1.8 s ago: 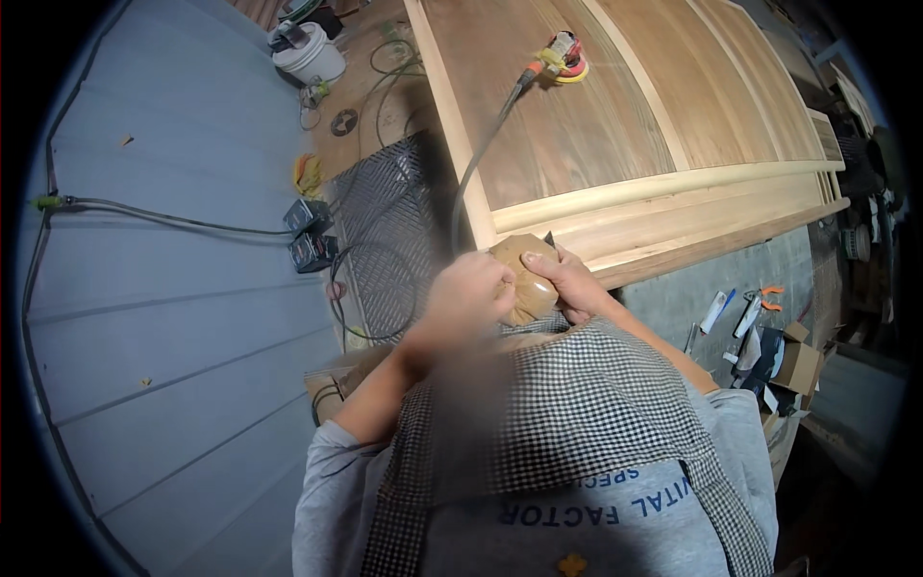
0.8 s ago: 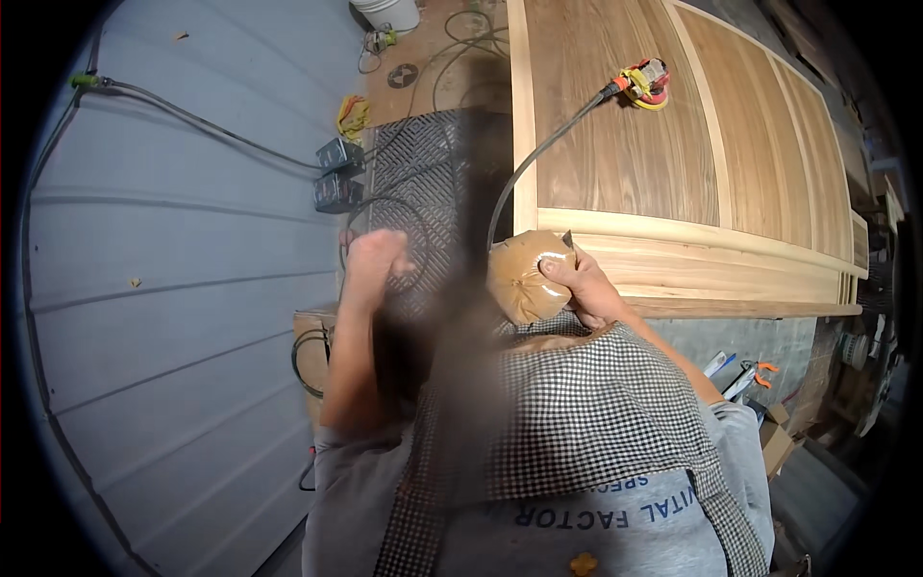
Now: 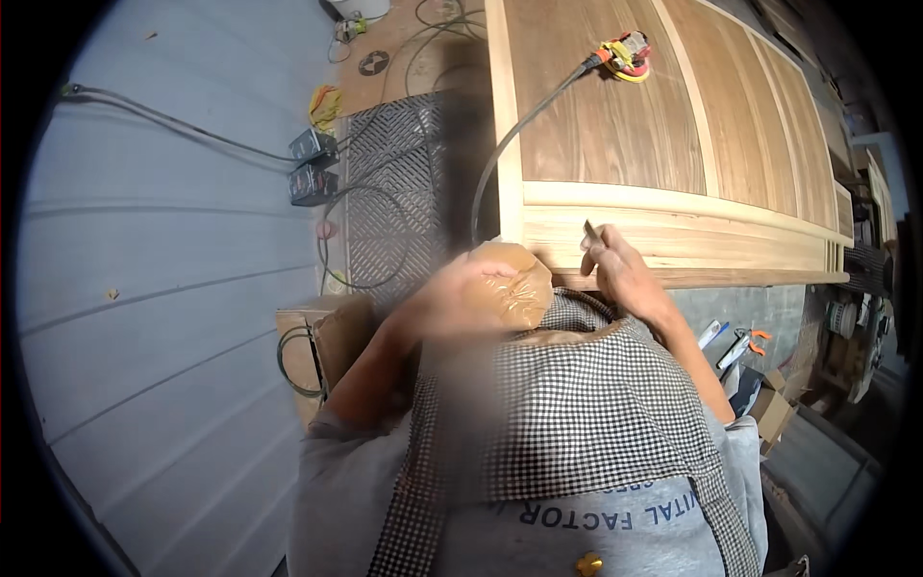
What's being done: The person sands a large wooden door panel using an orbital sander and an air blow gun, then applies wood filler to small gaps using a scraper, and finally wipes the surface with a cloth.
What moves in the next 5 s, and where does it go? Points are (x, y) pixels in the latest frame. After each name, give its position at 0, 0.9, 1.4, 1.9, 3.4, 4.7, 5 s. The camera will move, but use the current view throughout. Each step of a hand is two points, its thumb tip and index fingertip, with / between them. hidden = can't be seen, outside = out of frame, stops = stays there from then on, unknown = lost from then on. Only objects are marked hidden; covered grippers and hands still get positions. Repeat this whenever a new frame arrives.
plastic bag of tan wood filler: (509, 287) (539, 260) (537, 258) (502, 287) (485, 296) (480, 293) (477, 295)
small narrow scraper: (591, 234) (561, 305) (587, 301) (638, 269) (659, 274) (661, 232) (660, 231)
left hand: (500, 324)/(515, 271) (541, 295)/(546, 270) (532, 279)/(533, 257) (503, 298)/(488, 260) (475, 290)/(466, 284) (471, 284)/(471, 281) (468, 285)/(468, 280)
right hand: (594, 245)/(583, 248) (566, 298)/(552, 315) (598, 299)/(583, 312) (648, 278)/(641, 271) (671, 281)/(660, 274) (666, 243)/(662, 229) (666, 239)/(660, 228)

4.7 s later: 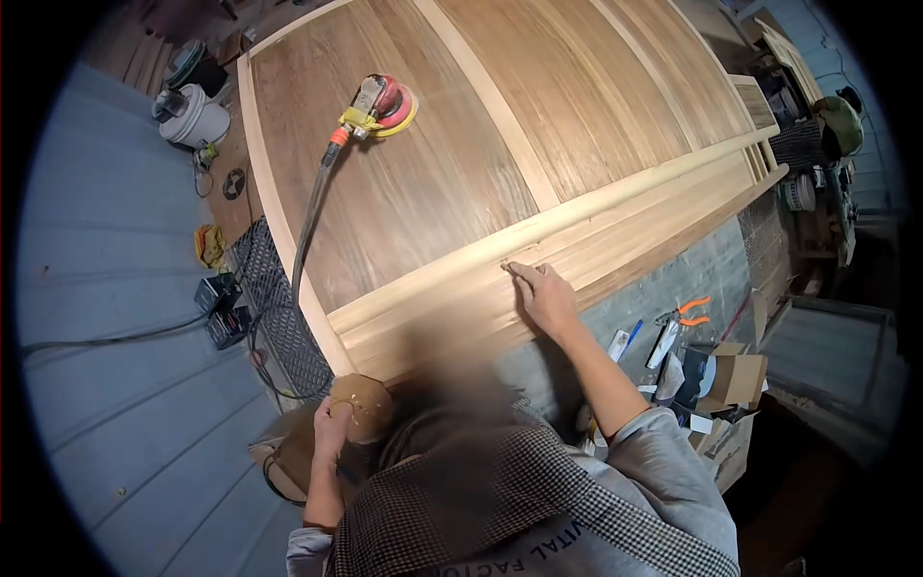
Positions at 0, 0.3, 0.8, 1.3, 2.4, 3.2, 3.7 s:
plastic bag of tan wood filler: (361, 407) (359, 409) (359, 408) (356, 410) (351, 410) (342, 406) (340, 409)
small narrow scraper: (512, 270) (511, 268) (513, 261) (538, 253) (529, 256) (587, 224) (583, 225)
left hand: (348, 404)/(350, 399) (346, 406)/(348, 398) (345, 404)/(348, 394) (341, 404)/(345, 394) (337, 403)/(343, 392) (326, 403)/(330, 391) (326, 402)/(332, 397)
right hand: (522, 279)/(513, 266) (522, 275)/(511, 265) (522, 269)/(513, 259) (547, 261)/(542, 250) (536, 264)/(532, 256) (590, 231)/(587, 222) (588, 231)/(584, 226)

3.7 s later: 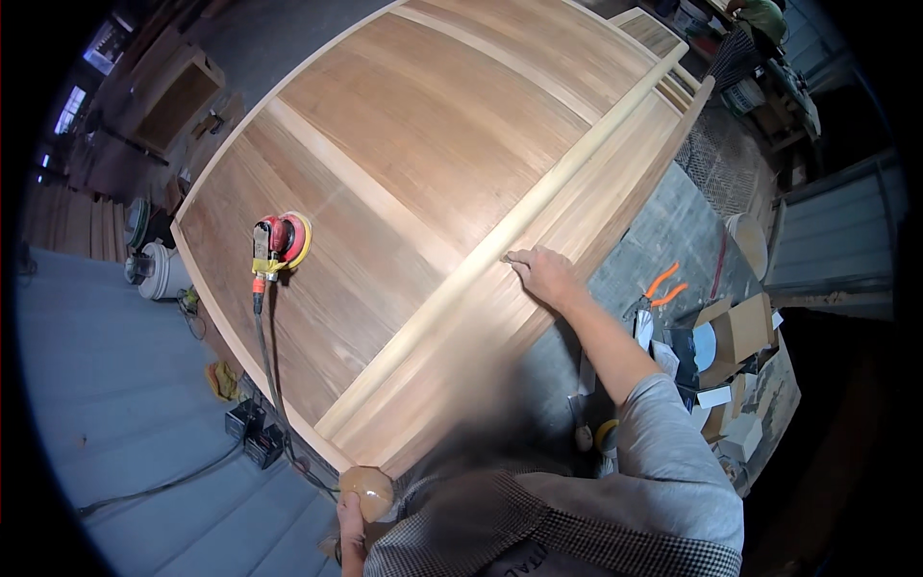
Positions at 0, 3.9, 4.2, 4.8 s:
small narrow scraper: (509, 260) (564, 207) (543, 227) (461, 260)
right hand: (516, 263)/(512, 259) (575, 217)/(570, 204) (555, 236)/(548, 223) (475, 268)/(466, 254)

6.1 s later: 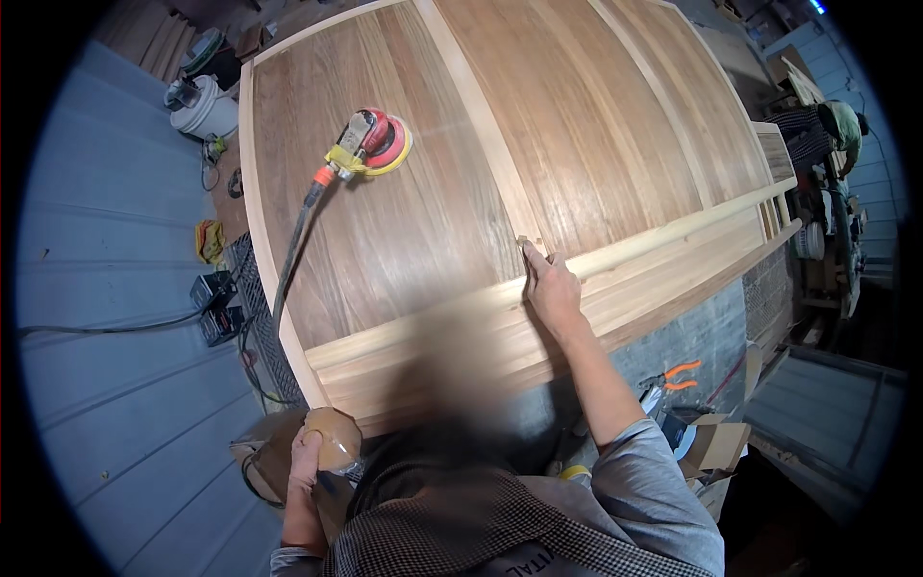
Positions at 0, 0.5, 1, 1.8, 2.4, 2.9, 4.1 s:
plastic bag of tan wood filler: (333, 440) (334, 436) (331, 436) (236, 461) (220, 452) (167, 334) (196, 169)
small narrow scraper: (525, 244) (528, 237) (505, 320) (361, 365) (337, 325) (334, 344) (339, 352)
left hand: (319, 432)/(321, 420) (321, 428)/(327, 415) (311, 436)/(332, 419) (241, 456)/(241, 443) (237, 455)/(201, 451) (148, 327)/(176, 319) (191, 140)/(213, 153)
right hand: (535, 263)/(526, 243) (535, 254)/(526, 233) (510, 333)/(504, 317) (369, 374)/(369, 357) (348, 342)/(338, 318) (333, 365)/(341, 342) (328, 357)/(343, 356)

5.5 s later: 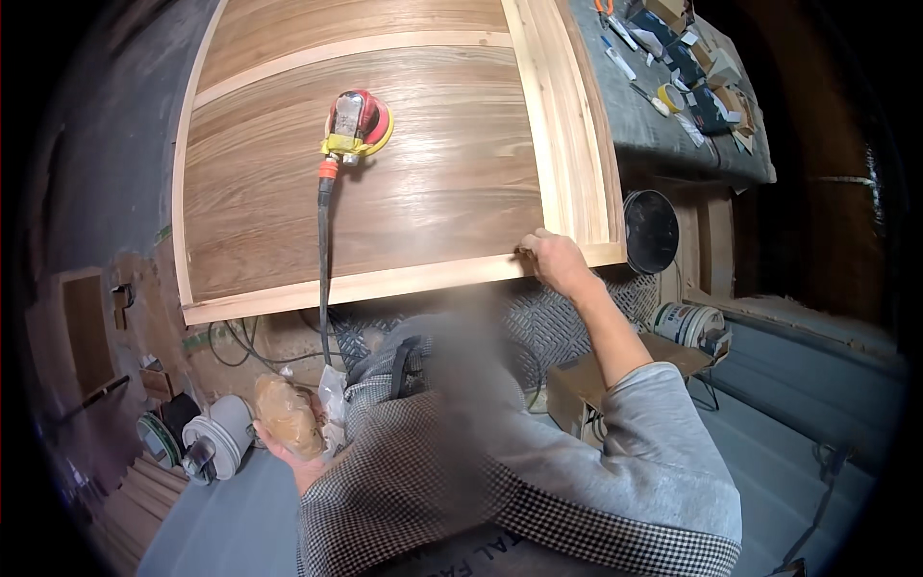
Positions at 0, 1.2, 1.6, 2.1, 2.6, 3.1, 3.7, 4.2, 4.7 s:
plastic bag of tan wood filler: (288, 415) (289, 422) (257, 439) (241, 438) (215, 421) (191, 388) (149, 315) (139, 299) (146, 270)
small narrow scraper: (522, 250) (301, 315) (252, 298) (254, 287) (259, 299) (250, 311) (247, 313) (250, 316) (236, 319)
left hand: (251, 424)/(275, 392) (262, 433)/(273, 400) (235, 446)/(245, 416) (215, 447)/(240, 414) (193, 433)/(206, 401) (156, 388)/(186, 363) (125, 295)/(155, 289) (125, 272)/(151, 276) (134, 234)/(163, 251)
right hand: (531, 253)/(528, 252) (314, 323)/(306, 313) (275, 312)/(253, 292) (276, 305)/(256, 283) (285, 313)/(264, 291) (261, 317)/(259, 308) (253, 333)/(246, 315) (253, 326)/(258, 316) (231, 330)/(240, 316)

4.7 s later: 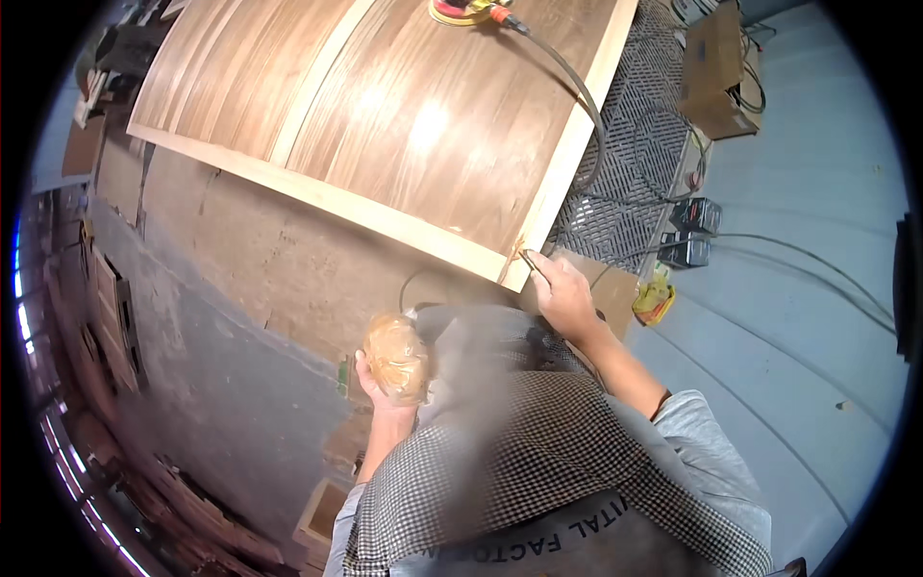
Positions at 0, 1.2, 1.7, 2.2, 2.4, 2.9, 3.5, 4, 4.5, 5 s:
plastic bag of tan wood filler: (397, 359) (348, 307) (357, 311) (356, 320) (356, 317) (357, 313) (358, 308) (357, 308) (316, 303) (265, 338)
small narrow scraper: (531, 263) (517, 272) (517, 269) (526, 261) (516, 272) (509, 284) (506, 288) (521, 267) (486, 271) (355, 231)
left hand: (348, 349)/(393, 325) (303, 278)/(357, 269) (314, 266)/(365, 270) (337, 275)/(365, 284) (340, 277)/(366, 280) (336, 267)/(366, 271) (335, 259)/(368, 264) (331, 260)/(368, 269) (288, 265)/(313, 261) (240, 326)/(255, 309)
right hand: (538, 276)/(532, 256) (518, 290)/(519, 272) (523, 281)/(521, 261) (531, 274)/(529, 262) (525, 282)/(523, 268) (515, 298)/(516, 279) (512, 310)/(511, 291) (528, 280)/(526, 270) (496, 279)/(496, 272) (361, 239)/(362, 224)

